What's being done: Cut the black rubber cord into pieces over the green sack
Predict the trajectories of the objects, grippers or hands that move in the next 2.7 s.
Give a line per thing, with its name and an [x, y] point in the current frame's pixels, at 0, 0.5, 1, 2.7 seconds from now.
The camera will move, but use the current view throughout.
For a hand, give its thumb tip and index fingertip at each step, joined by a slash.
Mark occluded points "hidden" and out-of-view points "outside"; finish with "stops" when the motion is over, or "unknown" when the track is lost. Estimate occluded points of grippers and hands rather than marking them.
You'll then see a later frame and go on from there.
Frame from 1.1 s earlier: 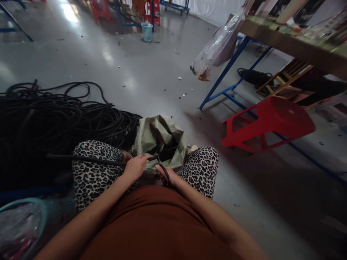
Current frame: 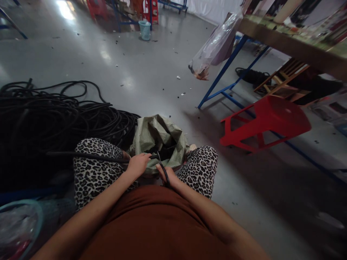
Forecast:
black rubber cord: [103, 157] [103, 157] [103, 157] [91, 160]
left hand: [150, 159]/[152, 156] [150, 159]/[152, 156] [149, 159]/[151, 157] [136, 147]/[138, 141]

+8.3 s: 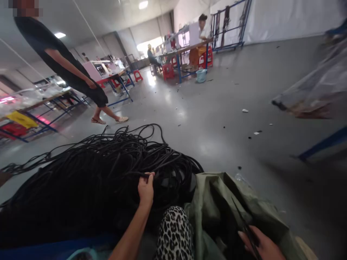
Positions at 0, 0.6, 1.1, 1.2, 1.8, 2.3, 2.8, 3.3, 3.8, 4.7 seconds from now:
black rubber cord: [138, 174] [53, 160] outside outside [170, 247] [146, 258] outside outside outside outside
left hand: [151, 176]/[150, 174] [114, 184]/[117, 165] unknown

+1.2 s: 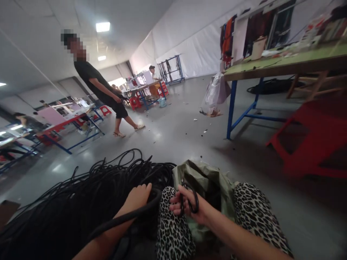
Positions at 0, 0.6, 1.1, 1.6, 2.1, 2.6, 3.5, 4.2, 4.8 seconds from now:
black rubber cord: [127, 216] [155, 192] [142, 192] [170, 205] outside outside [182, 228] [216, 247] [156, 253]
black scissors: [187, 195] [194, 205] [186, 219] [209, 193] [207, 198] [202, 216] [207, 212] [223, 207] [217, 220]
left hand: [145, 189]/[146, 184] [172, 186]/[172, 188] [164, 192]/[164, 184] [153, 213]/[154, 210] outside outside [181, 210]/[178, 200] [213, 250]/[212, 236] [188, 209]/[187, 202]
right hand: [181, 185]/[177, 195] [185, 196]/[185, 198] [180, 208]/[182, 212] [206, 184]/[202, 189] [206, 189]/[207, 192] [198, 207]/[199, 213] [197, 213]/[202, 216] [214, 206]/[219, 207] [209, 220]/[214, 227]

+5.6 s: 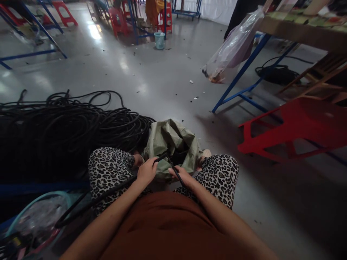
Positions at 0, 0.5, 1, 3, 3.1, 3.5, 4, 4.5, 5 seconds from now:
left hand: [157, 163]/[158, 158] [159, 167]/[161, 160] [159, 168]/[164, 160] [161, 167]/[167, 160] [161, 167]/[167, 159] [163, 166]/[166, 160] [162, 167]/[166, 162] [161, 166]/[164, 162] [160, 164]/[163, 159]

